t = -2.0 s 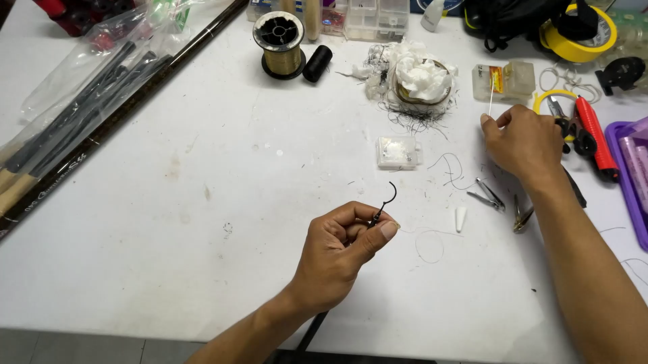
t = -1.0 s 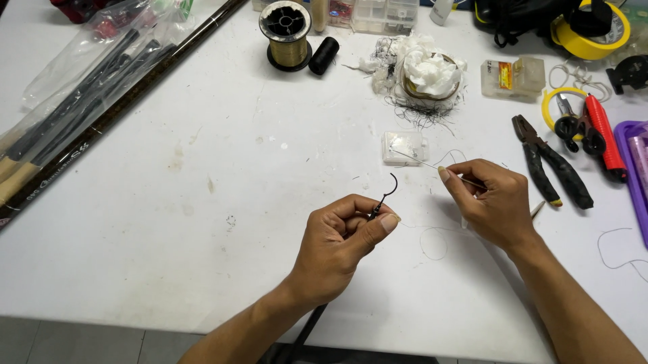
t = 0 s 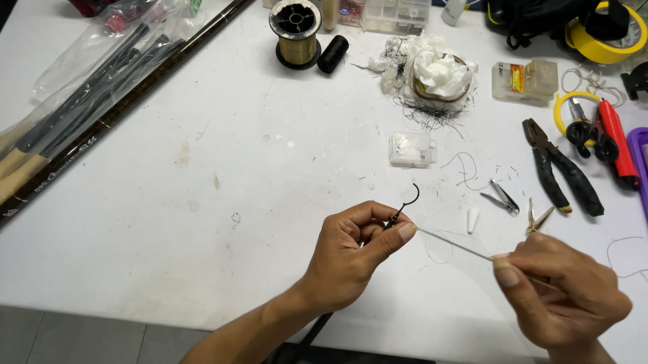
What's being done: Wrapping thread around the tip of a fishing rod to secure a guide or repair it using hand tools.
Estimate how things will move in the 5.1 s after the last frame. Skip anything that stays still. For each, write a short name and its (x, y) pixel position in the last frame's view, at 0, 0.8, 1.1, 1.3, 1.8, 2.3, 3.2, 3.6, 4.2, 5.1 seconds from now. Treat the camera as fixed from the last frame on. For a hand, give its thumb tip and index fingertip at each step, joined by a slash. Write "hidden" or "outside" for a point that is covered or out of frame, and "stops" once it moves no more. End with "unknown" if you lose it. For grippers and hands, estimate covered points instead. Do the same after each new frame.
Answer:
long thin metal needle: (488, 259) (459, 253) (458, 252) (458, 251) (458, 253) (473, 252) (436, 173) (444, 172) (509, 209) (460, 250)
left hand: (409, 228)/(409, 232) (408, 226)/(410, 228) (407, 224)/(410, 229) (407, 224)/(410, 229) (407, 226)/(410, 227) (408, 225)/(406, 232) (399, 223)/(398, 231) (401, 223)/(400, 231) (391, 220)/(395, 218) (398, 232)/(395, 215)
right hand: (501, 260)/(508, 258) (478, 257)/(485, 252) (478, 257)/(485, 251) (477, 256)/(485, 252) (479, 256)/(485, 252) (494, 257)/(503, 254) (450, 175)/(455, 182) (459, 173)/(464, 179) (529, 213)/(537, 215) (486, 255)/(494, 253)

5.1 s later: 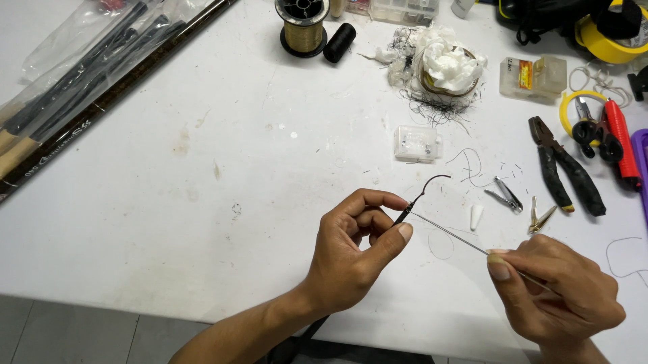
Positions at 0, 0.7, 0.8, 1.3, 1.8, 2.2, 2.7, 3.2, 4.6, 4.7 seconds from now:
black fishing rod with curled tip cord: (398, 219) (400, 219) (399, 217) (399, 214) (402, 217) (408, 219) (406, 220) (400, 216) (403, 234) (404, 234)
long thin metal needle: (483, 251) (498, 254) (553, 225) (524, 114) (520, 110) stops
gold nail clipper: (539, 219) (539, 219) (539, 219) (539, 219) (539, 219) (539, 219) (539, 219) (539, 219) (457, 247) (456, 247)
left hand: (408, 228)/(405, 211) (407, 229)/(407, 207) (404, 228)/(406, 207) (404, 226)/(412, 200) (408, 227)/(408, 200) (411, 230)/(418, 209) (410, 232)/(405, 204) (403, 217)/(403, 213) (425, 244)/(426, 244) (425, 245)/(424, 248)
right hand: (496, 253)/(504, 252) (514, 255)/(521, 253) (552, 223)/(563, 230) (524, 116)/(527, 130) (498, 118)/(505, 130) (427, 207)/(423, 160) (512, 175)/(505, 141) (533, 200)/(549, 205) (452, 272)/(499, 251) (451, 272)/(497, 252)

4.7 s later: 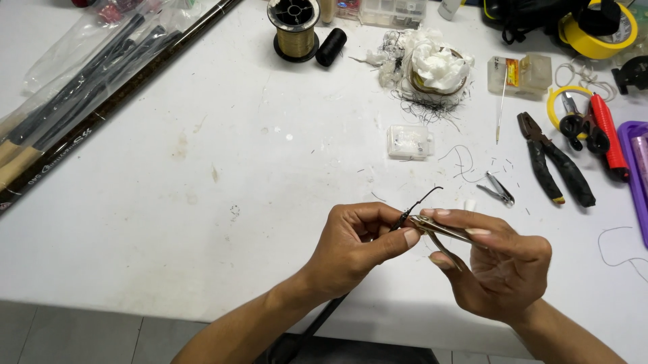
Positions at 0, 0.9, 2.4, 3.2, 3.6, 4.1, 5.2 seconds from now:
black fishing rod with curled tip cord: (395, 224) (397, 230) (392, 218) (372, 248) (384, 248) (394, 258) (422, 235)
gold nail clipper: (443, 234) (441, 241) hidden (542, 222) stops
left hand: (415, 234)/(415, 237) (416, 243)/(415, 248) (412, 226)/(415, 226) (367, 192)/(391, 185) (379, 189)/(396, 190) (392, 203)/(416, 229) (430, 245)/(438, 214)
right hand: (441, 260)/(483, 236) (442, 264)/(482, 248) (501, 192)/(517, 188) (415, 237)/(407, 239) (415, 213)/(406, 208) (494, 156)/(487, 150) (503, 181)/(491, 177)

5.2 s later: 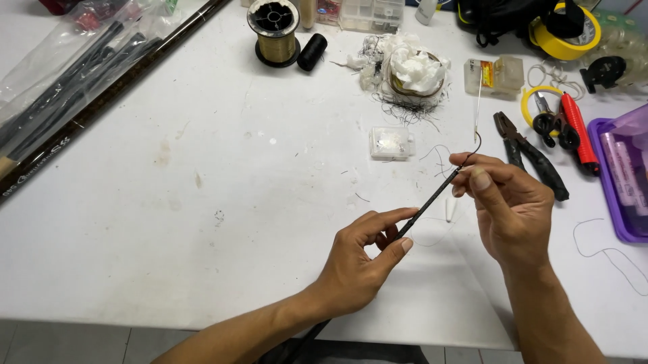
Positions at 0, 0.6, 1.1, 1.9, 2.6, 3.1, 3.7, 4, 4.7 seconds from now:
black fishing rod with curled tip cord: (402, 233) (403, 228) (402, 227) (393, 219) (383, 239) (383, 244) (381, 245) (382, 243) (388, 232)
left hand: (409, 242)/(416, 212) (404, 235)/(408, 228) (404, 235)/(410, 216) (398, 227)/(402, 218) (397, 233)/(397, 207) (401, 237)/(403, 211) stops
right hand: (476, 178)/(465, 174) (439, 208)/(431, 215) (428, 219)/(421, 217) (437, 227)/(436, 228) (427, 232)/(427, 241) (424, 232)/(427, 241) (424, 231)/(426, 240) (430, 230)/(429, 235) (435, 229)/(436, 238)

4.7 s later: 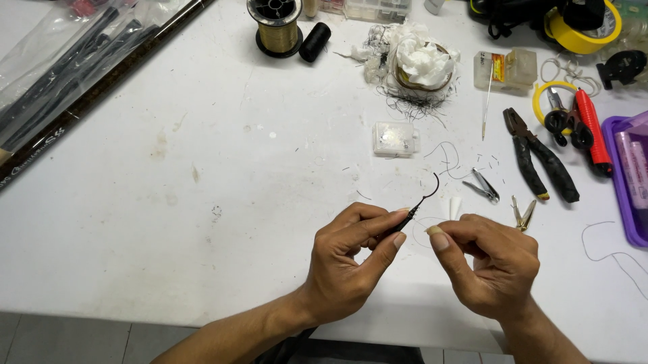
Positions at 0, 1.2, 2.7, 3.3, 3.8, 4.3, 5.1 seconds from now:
black fishing rod with curled tip cord: (388, 234) (401, 234) (395, 234) (396, 237) (381, 225) (375, 213) (369, 206)
long thin metal needle: (487, 100) (487, 100) (487, 100) (487, 100) (487, 100) (489, 99) (414, 160)
left hand: (399, 238)/(404, 211) (401, 246)/(408, 219) (405, 246)/(408, 218) (404, 247)/(410, 219) (389, 236)/(392, 206) (383, 225)/(383, 196) (379, 218)/(377, 188)
right hand: (438, 231)/(438, 241) (416, 241)/(413, 243) (438, 243)/(425, 230) (483, 220)/(478, 205) (525, 142)/(526, 140) (496, 107)/(499, 113) (425, 161)/(429, 166)

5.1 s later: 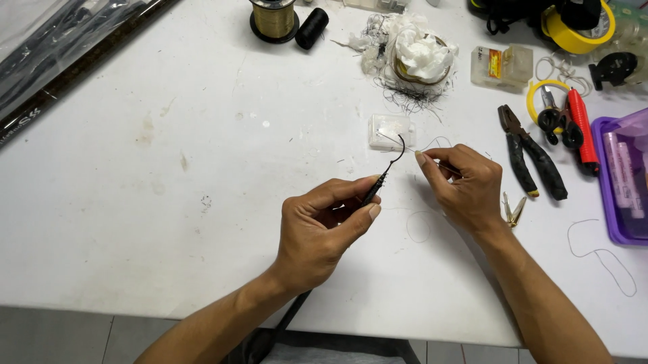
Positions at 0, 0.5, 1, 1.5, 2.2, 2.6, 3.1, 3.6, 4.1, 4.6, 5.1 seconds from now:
black fishing rod with curled tip cord: (367, 199) (372, 208) (375, 213) (376, 215) (378, 214) (379, 212) (373, 206) (370, 206) (373, 207) stops
long thin metal needle: (417, 153) (462, 179) (443, 227) (439, 224) (475, 225) (506, 114) (463, 130) (420, 146) (469, 179) (450, 239) (456, 237)
left hand: (376, 212)/(375, 180) (381, 220)/(382, 188) (383, 224)/(385, 194) (386, 227)/(389, 196) (385, 228)/(388, 197) (386, 226)/(389, 196) (382, 221)/(382, 191) (380, 218)/(380, 186) (380, 221)/(385, 191) stops
right hand: (422, 154)/(425, 160) (473, 181)/(479, 184) (468, 237)/(478, 233) (461, 233)/(471, 230) (494, 237)/(500, 230) (503, 110)/(508, 116) (463, 137)/(466, 142) (422, 152)/(427, 156) (474, 184)/(479, 188) (462, 235)/(471, 233) (466, 235)/(475, 231)

